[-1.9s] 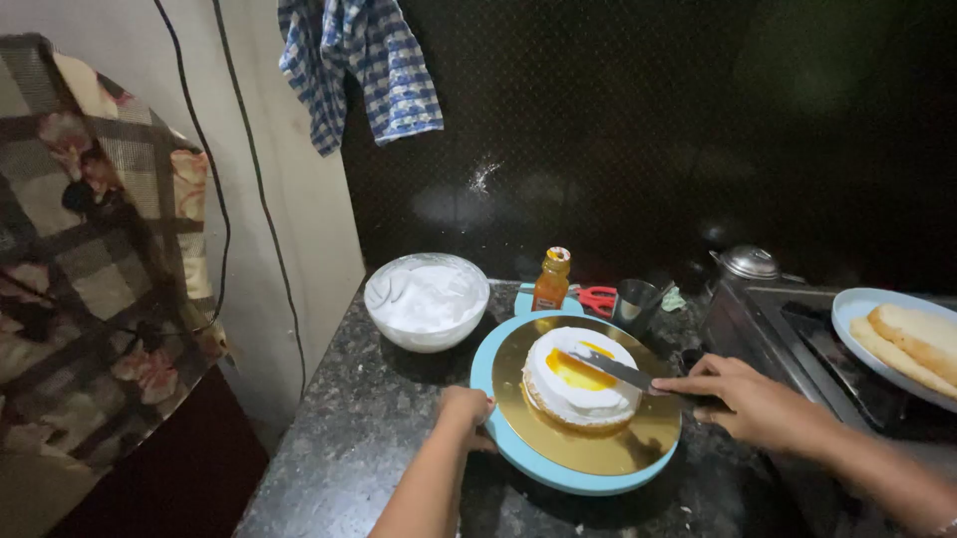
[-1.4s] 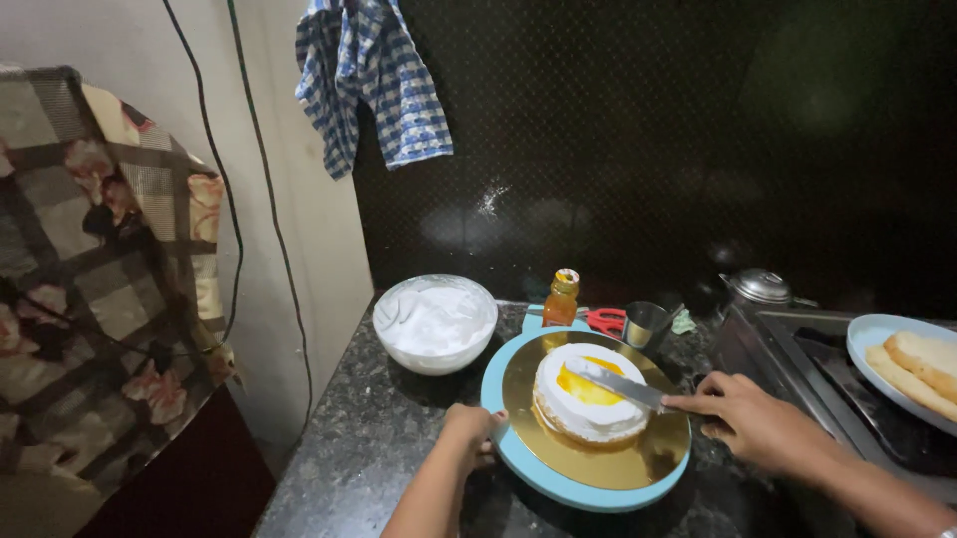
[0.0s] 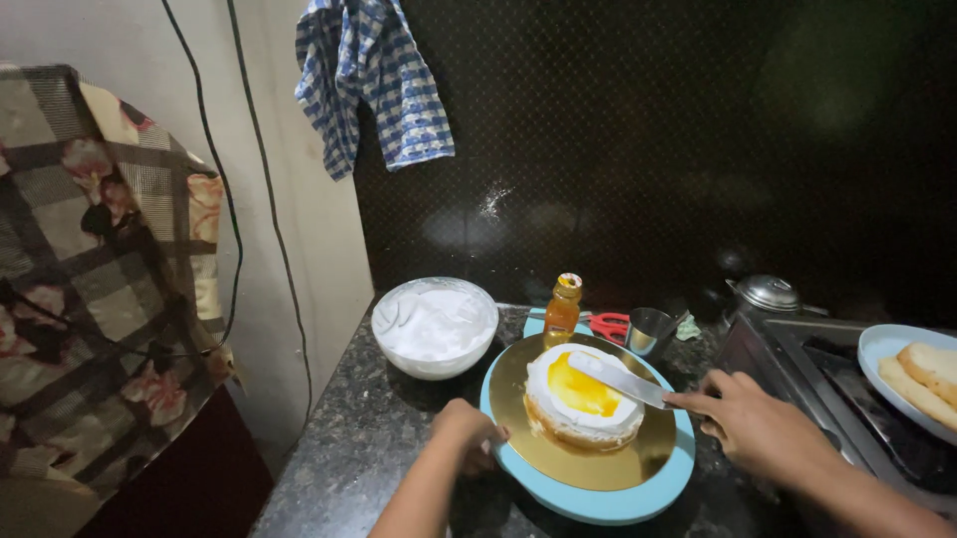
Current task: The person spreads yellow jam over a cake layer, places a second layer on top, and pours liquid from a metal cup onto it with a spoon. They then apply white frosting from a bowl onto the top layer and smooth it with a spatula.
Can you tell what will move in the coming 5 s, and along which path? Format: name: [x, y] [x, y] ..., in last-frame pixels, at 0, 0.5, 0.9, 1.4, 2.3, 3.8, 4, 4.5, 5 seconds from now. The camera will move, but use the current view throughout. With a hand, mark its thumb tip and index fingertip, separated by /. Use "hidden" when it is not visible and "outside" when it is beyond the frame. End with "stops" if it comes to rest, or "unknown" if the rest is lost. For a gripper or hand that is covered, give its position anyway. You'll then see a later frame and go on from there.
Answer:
offset spatula with black handle: [650, 393] [648, 407] [641, 413] [635, 412] [645, 403] [661, 397] [649, 423] [637, 412] [631, 411]
left hand: [506, 435]/[485, 445] [508, 444]/[493, 447] [514, 437]/[493, 458] [500, 427]/[500, 426] [506, 443]/[498, 450] [517, 434]/[497, 445] [512, 436]/[492, 451] [509, 418]/[495, 432] [494, 394]/[480, 414]
right hand: [706, 433]/[662, 394] [711, 451]/[667, 419] [698, 456]/[653, 418] [708, 453]/[654, 415] [712, 445]/[664, 407] [727, 444]/[682, 398] [701, 467]/[663, 430] [689, 452]/[653, 411] [680, 450]/[638, 411]

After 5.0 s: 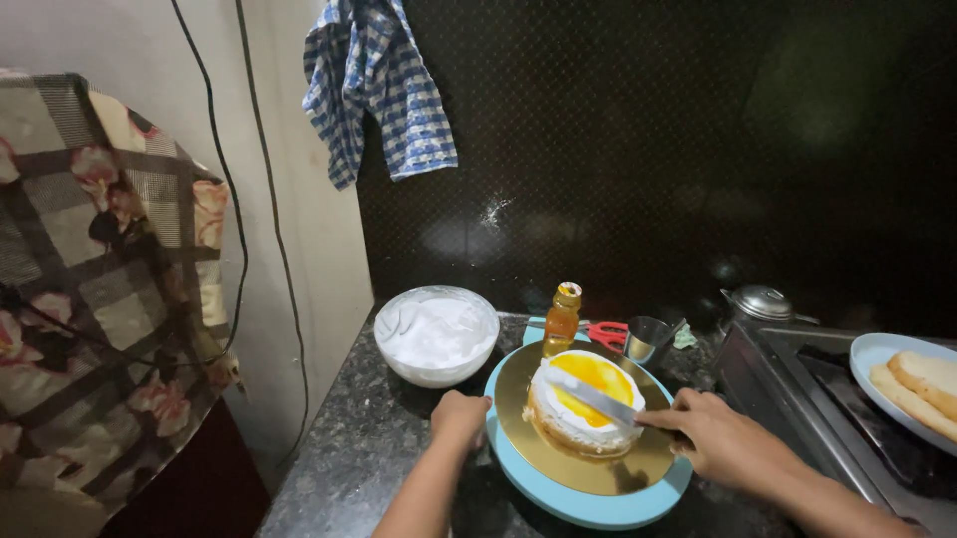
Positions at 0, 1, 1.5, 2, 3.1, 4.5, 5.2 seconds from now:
offset spatula with black handle: [625, 414] [639, 395] [642, 393] [637, 400] [641, 455] [664, 453] [642, 429]
left hand: [489, 398]/[475, 419] [502, 410]/[491, 435] [508, 437]/[495, 455] [512, 433]/[500, 452] [511, 416]/[493, 442] [518, 434]/[508, 459] [505, 388]/[500, 421]
right hand: [673, 452]/[632, 414] [693, 427]/[655, 398] [701, 434]/[656, 398] [703, 445]/[652, 403] [697, 512]/[651, 462] [736, 518]/[687, 476] [697, 485]/[662, 445]

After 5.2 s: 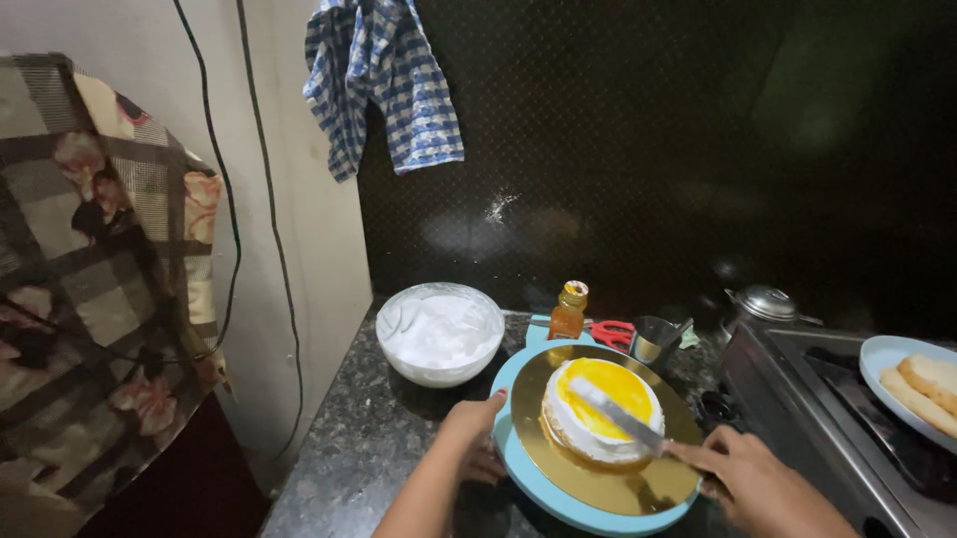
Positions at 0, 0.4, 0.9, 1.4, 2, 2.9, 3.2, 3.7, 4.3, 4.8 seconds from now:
offset spatula with black handle: [648, 436] [642, 391] [498, 295] [429, 313] [430, 313] [417, 321] [434, 335] stops
light blue cake turntable: [595, 436] [579, 420] stops
plain sponge cake layer: [933, 381] [933, 381] [933, 381] [933, 381] [933, 381] [933, 381] [933, 381] [933, 381] [933, 381] outside
left hand: [505, 391]/[499, 424] [493, 368]/[470, 378] [415, 213]/[411, 234] [407, 233]/[401, 248] [410, 243]/[405, 257] [405, 256]/[401, 265] [449, 251]/[445, 258] [656, 272]/[646, 276] [889, 359]/[865, 345] [880, 355]/[840, 362]
right hand: [702, 493]/[665, 451] [675, 410]/[654, 397] [514, 332]/[517, 317] [447, 347]/[460, 314] [440, 343]/[453, 312] [428, 349]/[441, 312] [497, 286]/[509, 275] [729, 299]/[728, 290] [906, 368]/[908, 363] [904, 375]/[898, 372]

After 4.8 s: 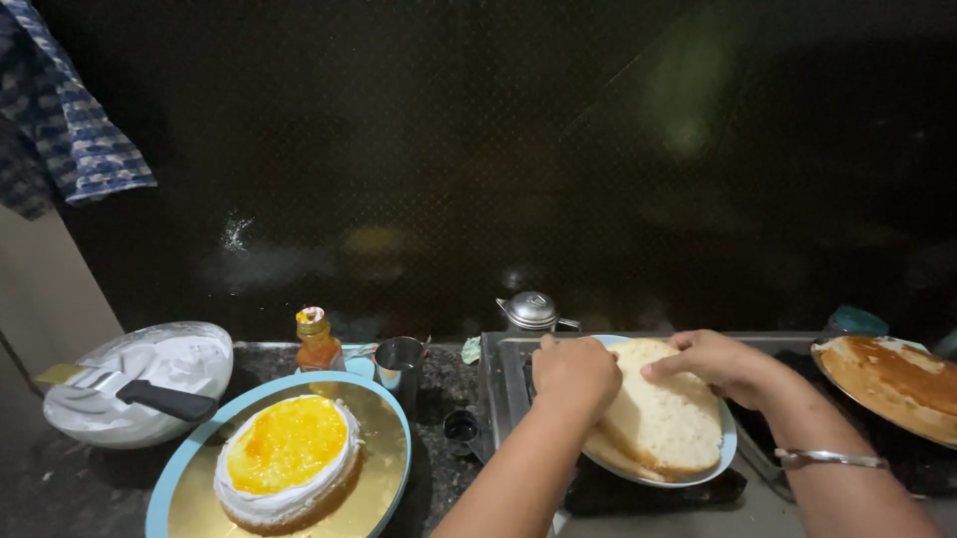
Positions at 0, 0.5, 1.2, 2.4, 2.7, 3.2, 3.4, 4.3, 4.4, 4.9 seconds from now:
plain sponge cake layer: [662, 407] [662, 392] [655, 407] [664, 399] [669, 396] [561, 398] [435, 408] [310, 471] [311, 471] [300, 466]
left hand: [614, 358]/[592, 367] [635, 350]/[601, 348] [620, 362]/[586, 359] [615, 346]/[601, 362] [622, 353]/[616, 355] [514, 362]/[511, 360] [401, 367]/[402, 361] [281, 438]/[271, 431] [273, 437]/[270, 430] [197, 451]/[211, 440]
right hand: [647, 373]/[655, 368] [664, 337]/[665, 339] [667, 379]/[662, 366] [707, 377]/[684, 374] [712, 372]/[684, 373] [593, 362]/[585, 347] [486, 375]/[477, 352] [375, 440]/[387, 400] [376, 442]/[386, 398] [401, 405]/[407, 394]

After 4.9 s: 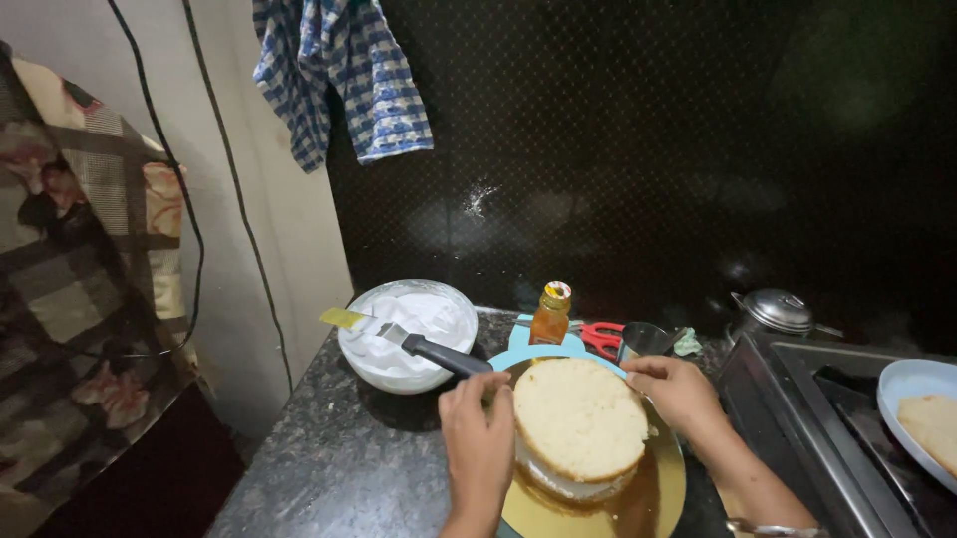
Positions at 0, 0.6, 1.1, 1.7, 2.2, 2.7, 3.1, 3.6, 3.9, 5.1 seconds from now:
frosted cake layer on gold board: [577, 486] [577, 486] [577, 486] [578, 462] [582, 460] [582, 460] [582, 460] [573, 457] [565, 460] [552, 459]
plain sponge cake layer: [580, 418] [572, 412] [573, 405] [573, 397] [577, 394] [579, 395] [576, 394] [576, 394] [568, 399] [584, 407]
left hand: [501, 390]/[502, 382] [575, 462]/[504, 378] [517, 396]/[482, 386] [554, 416]/[509, 369] [577, 464]/[516, 359] [580, 447]/[516, 356] [544, 400]/[497, 368] [508, 375]/[494, 396] [497, 358]/[507, 370] [526, 346]/[528, 337]
right hand: [630, 378]/[628, 368] [610, 387]/[608, 380] [647, 368]/[633, 352] [637, 378]/[628, 363] [627, 408]/[632, 395] [627, 408]/[627, 386] [651, 401]/[648, 392] [656, 379]/[650, 381] [648, 382]/[648, 386] [637, 395]/[633, 391]

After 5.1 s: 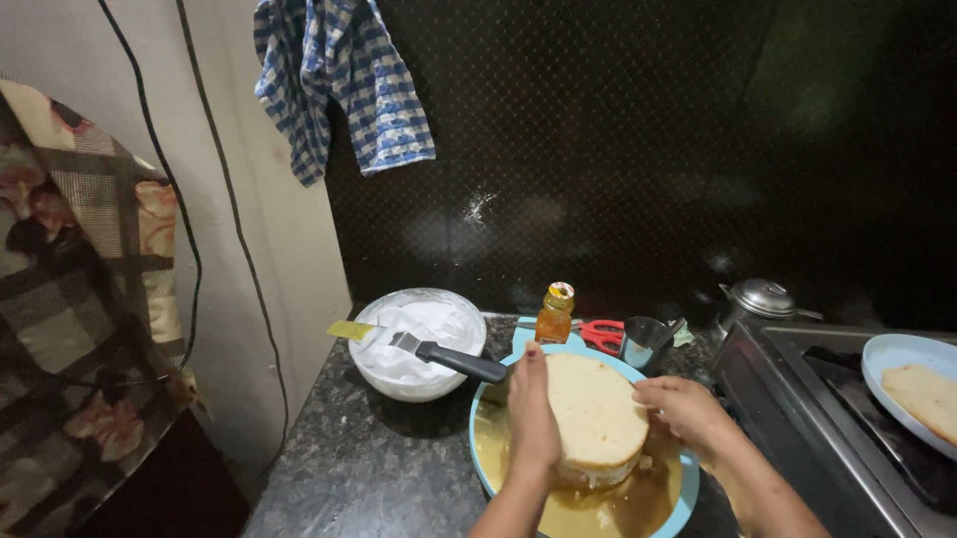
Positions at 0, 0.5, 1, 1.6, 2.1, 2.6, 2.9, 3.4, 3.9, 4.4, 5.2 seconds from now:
metal cup: [644, 342] [644, 342] [644, 342] [644, 342] [635, 343] [657, 343] [634, 289] [564, 323] [557, 336] [548, 354] [511, 347]
metal spoon: [673, 332] [673, 332] [673, 332] [673, 332] [682, 331] [691, 330] [674, 275] [604, 304] [597, 330] [595, 332] [627, 372]
left hand: [532, 354]/[530, 345] [554, 314]/[553, 317] [560, 313]/[553, 325] [568, 292]/[580, 304] [614, 308]/[613, 279] [625, 322]/[621, 299] [634, 338]/[611, 272] [585, 371]/[543, 306] [560, 387]/[535, 314] [551, 408]/[522, 329] [518, 400]/[482, 331]
right hand: [639, 395]/[634, 391] [644, 414]/[646, 399] [630, 399]/[630, 394] [616, 370]/[604, 345] [647, 346]/[653, 336] [657, 366]/[664, 361] [648, 322]/[658, 312] [646, 298]/[654, 280] [609, 312]/[592, 324] [659, 303]/[636, 310] [675, 352]/[658, 358]

